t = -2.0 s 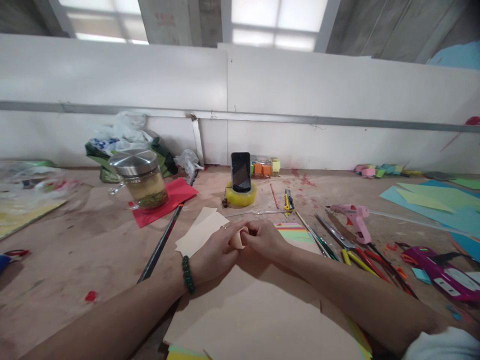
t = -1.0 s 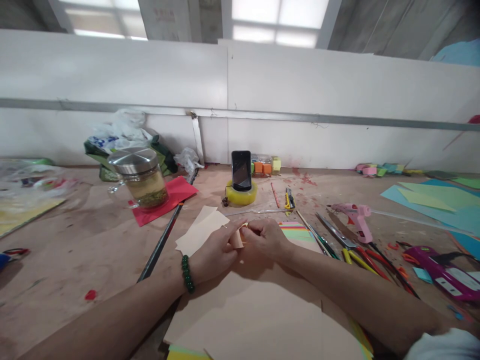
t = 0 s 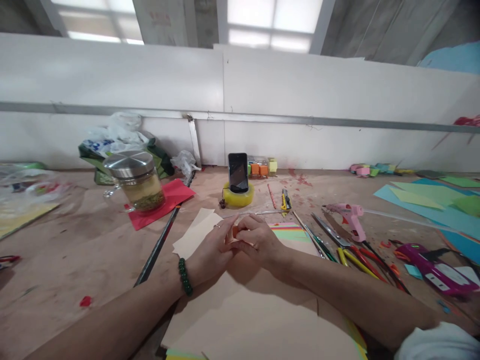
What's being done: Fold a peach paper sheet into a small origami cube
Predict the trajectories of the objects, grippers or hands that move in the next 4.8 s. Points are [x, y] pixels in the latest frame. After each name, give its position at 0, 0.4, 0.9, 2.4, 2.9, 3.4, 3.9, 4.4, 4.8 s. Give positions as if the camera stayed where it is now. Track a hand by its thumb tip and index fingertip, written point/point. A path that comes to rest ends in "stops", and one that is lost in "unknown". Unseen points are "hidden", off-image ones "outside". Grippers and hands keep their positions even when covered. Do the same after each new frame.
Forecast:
small peach origami cube: [233, 233] [232, 233] [256, 195] [290, 229] stops
square peach paper sheet: [257, 320] [257, 320] [257, 320] [267, 297] [253, 293] [254, 293] [260, 295] [262, 297] [259, 312]
left hand: [235, 244]/[241, 216] [233, 245]/[246, 218] [225, 223]/[227, 210] [223, 302]/[246, 291] [230, 291]/[223, 315] [234, 301]/[236, 318] [237, 309]/[239, 323] [241, 307]/[242, 324] [252, 327]/[261, 300]
right hand: [229, 241]/[234, 246] [227, 242]/[230, 248] [253, 200]/[253, 207] [299, 296]/[289, 293] [276, 317]/[272, 291] [271, 312]/[267, 289] [287, 308]/[278, 303] [283, 313]/[274, 300] [262, 325]/[253, 286]

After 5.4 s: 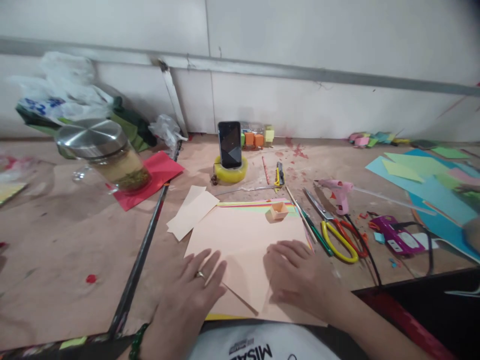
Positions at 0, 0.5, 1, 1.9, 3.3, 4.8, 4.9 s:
square peach paper sheet: [246, 275] [252, 265] [245, 250] [260, 277] [248, 289] [251, 255] [251, 255]
left hand: [221, 281]/[228, 269] [233, 274]/[239, 286] [226, 267]/[223, 287] [247, 280]/[247, 301] [227, 283]/[220, 262] [248, 238]/[245, 233] [248, 237]/[241, 239]
right hand: [270, 290]/[265, 262] [267, 293]/[265, 273] [273, 299]/[268, 267] [274, 278]/[269, 261] [278, 277]/[266, 279] [278, 251]/[279, 262] [278, 250]/[280, 263]

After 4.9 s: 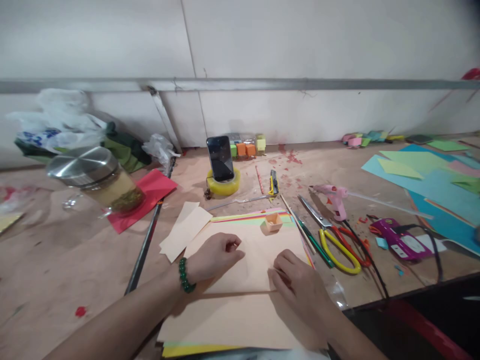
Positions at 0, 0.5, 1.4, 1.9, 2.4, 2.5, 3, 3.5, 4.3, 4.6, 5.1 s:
square peach paper sheet: [246, 273] [249, 282] [248, 290] [247, 291] [247, 292] [247, 292] [246, 280] [250, 279] [247, 285] [253, 285] [252, 282]
left hand: [242, 254]/[235, 256] [251, 262]/[238, 265] [254, 261]/[248, 270] [254, 257]/[243, 270] [254, 256]/[240, 269] [251, 256]/[240, 268] [245, 250]/[255, 237] [238, 281]/[244, 285] [223, 305]/[244, 310] [226, 303]/[233, 312] [213, 327]/[224, 313]
right hand: [275, 266]/[278, 279] [269, 278]/[264, 258] [266, 282]/[259, 272] [265, 279]/[259, 272] [265, 278]/[259, 272] [265, 277]/[259, 272] [267, 268]/[260, 266] [267, 266]/[258, 253] [260, 316]/[265, 318] [287, 311]/[278, 313] [307, 304]/[295, 314]

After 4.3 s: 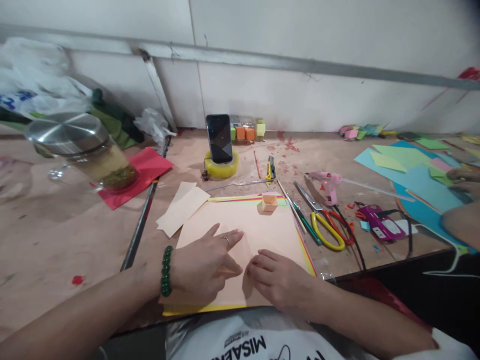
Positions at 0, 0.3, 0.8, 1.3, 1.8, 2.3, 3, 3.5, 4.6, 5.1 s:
square peach paper sheet: [242, 259] [247, 259] [247, 256] [233, 255] [232, 255] [238, 253] [239, 254] [236, 257] [239, 252] [236, 254]
left hand: [219, 275]/[239, 279] [222, 273]/[229, 281] [210, 293]/[220, 282] [195, 292]/[201, 287] [203, 295]/[211, 283] [192, 289]/[197, 274] [238, 290]/[244, 266] [210, 296]/[213, 273] [215, 283]/[222, 270] [217, 268]/[217, 244]
right hand: [253, 285]/[257, 287] [278, 280]/[269, 282] [296, 274]/[284, 283] [270, 271]/[267, 276] [262, 287]/[259, 286] [299, 273]/[291, 277] [258, 264]/[256, 269] [284, 259]/[286, 263] [300, 268]/[300, 273] [259, 261]/[259, 243]

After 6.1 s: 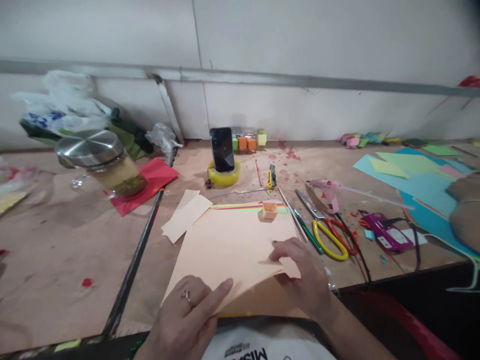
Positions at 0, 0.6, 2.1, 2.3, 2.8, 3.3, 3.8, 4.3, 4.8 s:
square peach paper sheet: [241, 269] [237, 282] [237, 260] [237, 259] [239, 261] [240, 271] [242, 275] [245, 276] [246, 278]
left hand: [205, 299]/[235, 276] [219, 278]/[221, 239] [210, 264]/[200, 283] [208, 263]/[199, 280] [210, 265]/[200, 281] [219, 264]/[213, 276] [215, 268]/[211, 288] [220, 271]/[214, 284] [215, 269]/[210, 286]
right hand: [273, 264]/[268, 248] [269, 279]/[254, 265] [264, 249]/[272, 256] [261, 248]/[258, 239] [261, 259]/[260, 246] [261, 269]/[266, 269] [267, 248]/[274, 257] stops

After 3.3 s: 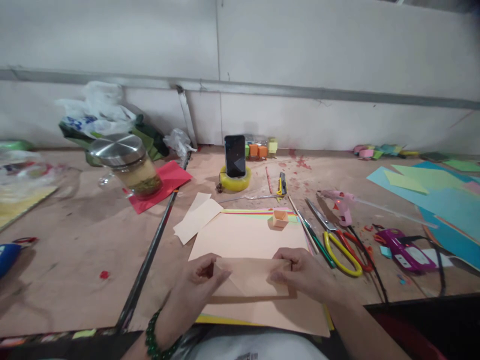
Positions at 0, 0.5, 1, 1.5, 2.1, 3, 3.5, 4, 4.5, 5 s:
square peach paper sheet: [250, 277] [251, 281] [255, 283] [255, 284] [252, 281] [247, 265] [250, 266] [249, 267] [254, 270] [257, 268]
left hand: [230, 268]/[222, 280] [226, 272]/[220, 291] [231, 275]/[224, 287] [226, 272]/[220, 289] [225, 267]/[217, 288] [224, 251]/[223, 257] unknown
right hand: [271, 276]/[275, 277] [277, 256]/[284, 266] [277, 257]/[280, 266] [276, 257]/[282, 266] [281, 253]/[286, 265] [273, 249]/[277, 262] [266, 263]/[261, 269] [257, 285]/[255, 288] [268, 299]/[273, 301] [301, 286]/[295, 293]

